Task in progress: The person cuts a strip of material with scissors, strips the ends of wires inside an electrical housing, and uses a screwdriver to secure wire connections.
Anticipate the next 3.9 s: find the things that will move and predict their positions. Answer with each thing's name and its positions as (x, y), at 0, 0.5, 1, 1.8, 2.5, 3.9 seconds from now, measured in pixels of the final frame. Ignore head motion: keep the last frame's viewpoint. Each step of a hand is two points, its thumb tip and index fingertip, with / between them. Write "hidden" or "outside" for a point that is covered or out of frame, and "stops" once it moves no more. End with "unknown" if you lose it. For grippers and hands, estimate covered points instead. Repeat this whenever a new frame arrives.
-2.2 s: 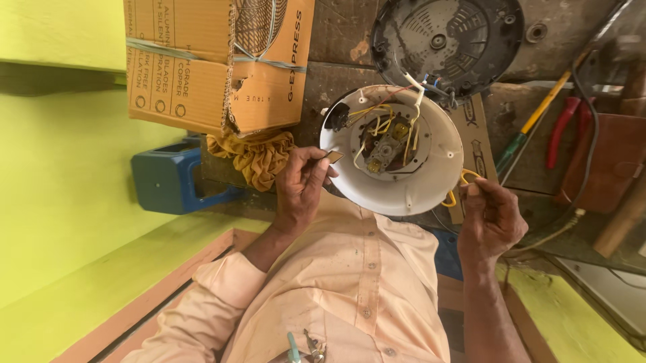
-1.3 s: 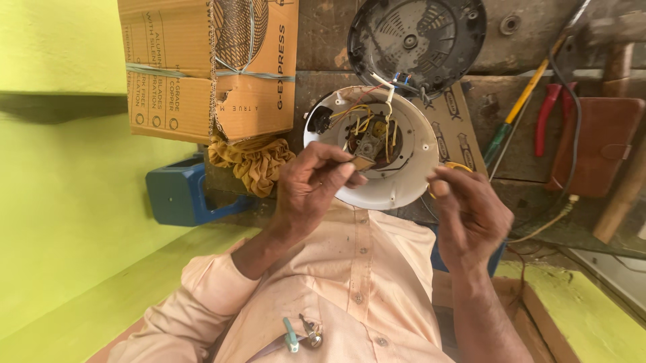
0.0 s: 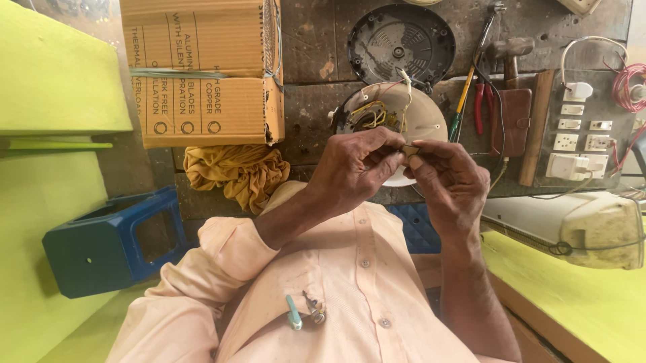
small brown cardboard strip: (409, 149) (394, 155) (397, 169) (395, 169) (405, 169) hidden
left hand: (400, 157)/(402, 145) (389, 158)/(394, 154) (395, 184)/(403, 162) (391, 182)/(394, 164) (394, 179)/(403, 164) (371, 179)/(376, 172)
right hand: (416, 160)/(418, 145) (405, 162)/(402, 156) (411, 168)/(416, 166) (401, 189)/(399, 168) (410, 169)/(409, 159) (386, 182)/(384, 175)

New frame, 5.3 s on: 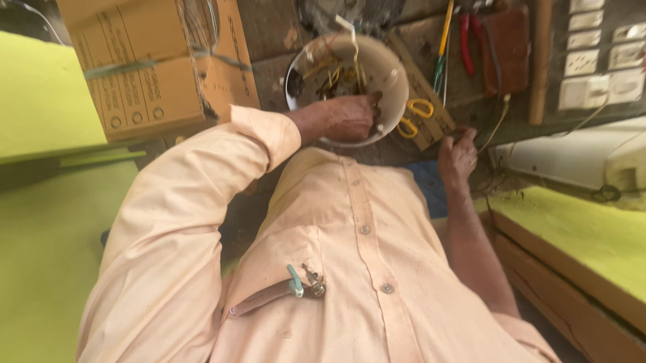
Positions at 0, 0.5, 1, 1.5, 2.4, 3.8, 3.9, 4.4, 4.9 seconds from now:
green-handled screwdriver: (445, 96) (455, 108) (474, 103) (506, 129) (413, 177) (286, 136) (285, 134) (304, 134) (326, 130)
left hand: (359, 133)/(346, 133) (364, 131)/(346, 130) (365, 131)/(349, 131) (349, 135)/(344, 131) (358, 128)/(344, 123) (329, 169)/(328, 158) (328, 162)/(330, 155) (322, 161)/(325, 160) (331, 170)/(327, 158)
right hand: (449, 140)/(461, 129) (439, 142)/(456, 133) (468, 142)/(476, 137) (554, 142)/(563, 138) (514, 176)/(576, 168) (395, 153)/(414, 142) (395, 156)/(413, 144) (396, 154)/(416, 142) (390, 141)/(404, 129)

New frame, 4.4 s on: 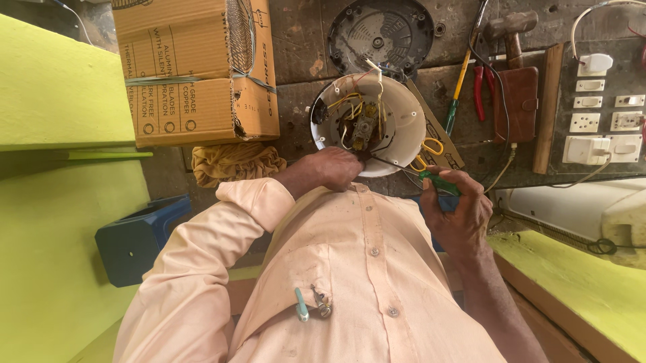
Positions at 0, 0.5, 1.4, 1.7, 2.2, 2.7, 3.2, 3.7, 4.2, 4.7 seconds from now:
left hand: (344, 178)/(347, 177) (353, 188)/(349, 175) (347, 185)/(341, 180) (348, 187)/(343, 178) (347, 184)/(343, 180) (358, 191)/(345, 179) (351, 189)/(345, 177) stops
right hand: (427, 181)/(450, 173) (421, 168)/(439, 159) (421, 177)/(440, 164) (421, 180)/(439, 168) (416, 178)/(433, 167) (414, 183)/(430, 176) (410, 186)/(426, 179) (414, 190)/(428, 184) (413, 195)/(430, 191) (409, 196)/(422, 191)

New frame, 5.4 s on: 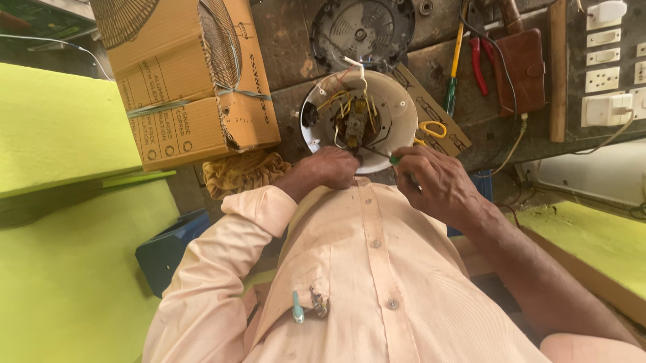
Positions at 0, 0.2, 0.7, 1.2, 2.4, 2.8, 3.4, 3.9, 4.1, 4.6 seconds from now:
green-handled screwdriver: (390, 157) (393, 148) (397, 137) (410, 151) (423, 149) (414, 148) (413, 144) (410, 152) (407, 149) (406, 144)
white round motor housing with wires: (359, 121) (359, 121) (359, 121) (359, 121) (359, 121) (359, 121) (359, 121) (359, 121) (355, 108) (346, 107)
left hand: (348, 180)/(342, 180) (352, 181)/(345, 176) (351, 178)/(342, 175) (354, 177)/(346, 171) (354, 159)/(363, 138) (353, 138)/(366, 100) (354, 123)/(364, 104) (346, 138)/(344, 116) (344, 158)/(341, 144) (348, 168)/(342, 151)
right hand: (400, 172)/(411, 165) (404, 157)/(415, 147) (405, 141)/(417, 128) (425, 159)/(438, 151) (442, 158)/(456, 149) (428, 159)/(436, 152) (427, 154)/(436, 143) (426, 160)/(442, 154) (424, 161)/(435, 155) (421, 151)/(433, 144)

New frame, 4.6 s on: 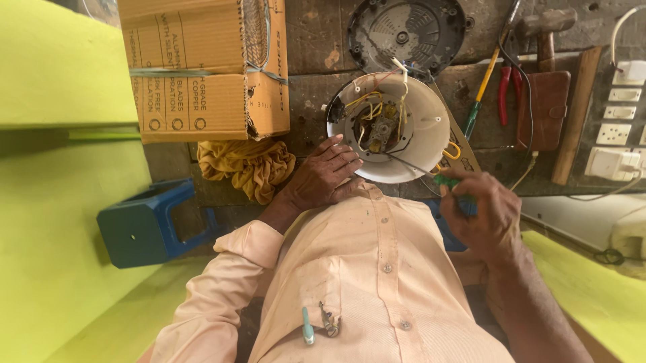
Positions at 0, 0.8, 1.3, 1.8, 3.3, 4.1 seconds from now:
green-handled screwdriver: (431, 175) (438, 134) (437, 132) (414, 145) (426, 156) (428, 152)
right hand: (443, 184)/(462, 184) (462, 135)/(481, 116) (459, 136)/(476, 114) (423, 151)/(436, 135) (445, 165)/(460, 154) (446, 156)/(465, 145)

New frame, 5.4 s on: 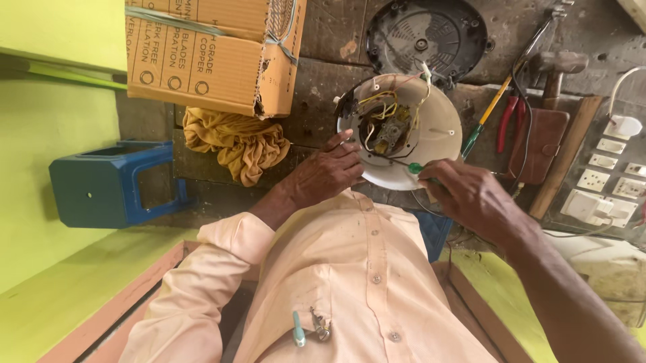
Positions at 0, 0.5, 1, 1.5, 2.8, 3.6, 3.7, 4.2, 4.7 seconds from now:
green-handled screwdriver: (411, 166) (489, 186) (547, 217) (524, 202) (464, 234) (508, 203) (501, 203) (463, 185) (456, 159)
white round motor housing with wires: (400, 131) (401, 130) (395, 136) (392, 135) (392, 135) (387, 137) (386, 138) (386, 142) (392, 138)
left hand: (358, 179)/(358, 171) (359, 179)/(359, 169) (363, 189)/(358, 173) (377, 189)/(373, 177) (295, 191)/(312, 174) (327, 133)/(333, 115) (328, 132)/(335, 113) (332, 128)/(340, 109) (352, 109)/(358, 83)
right hand: (423, 182)/(422, 176) (530, 208)/(548, 197) (603, 255)/(592, 246) (556, 247)/(570, 251) (496, 282)/(483, 276) (525, 261)/(518, 251) (523, 253)/(521, 251) (459, 209)/(466, 205) (440, 195)/(454, 181)

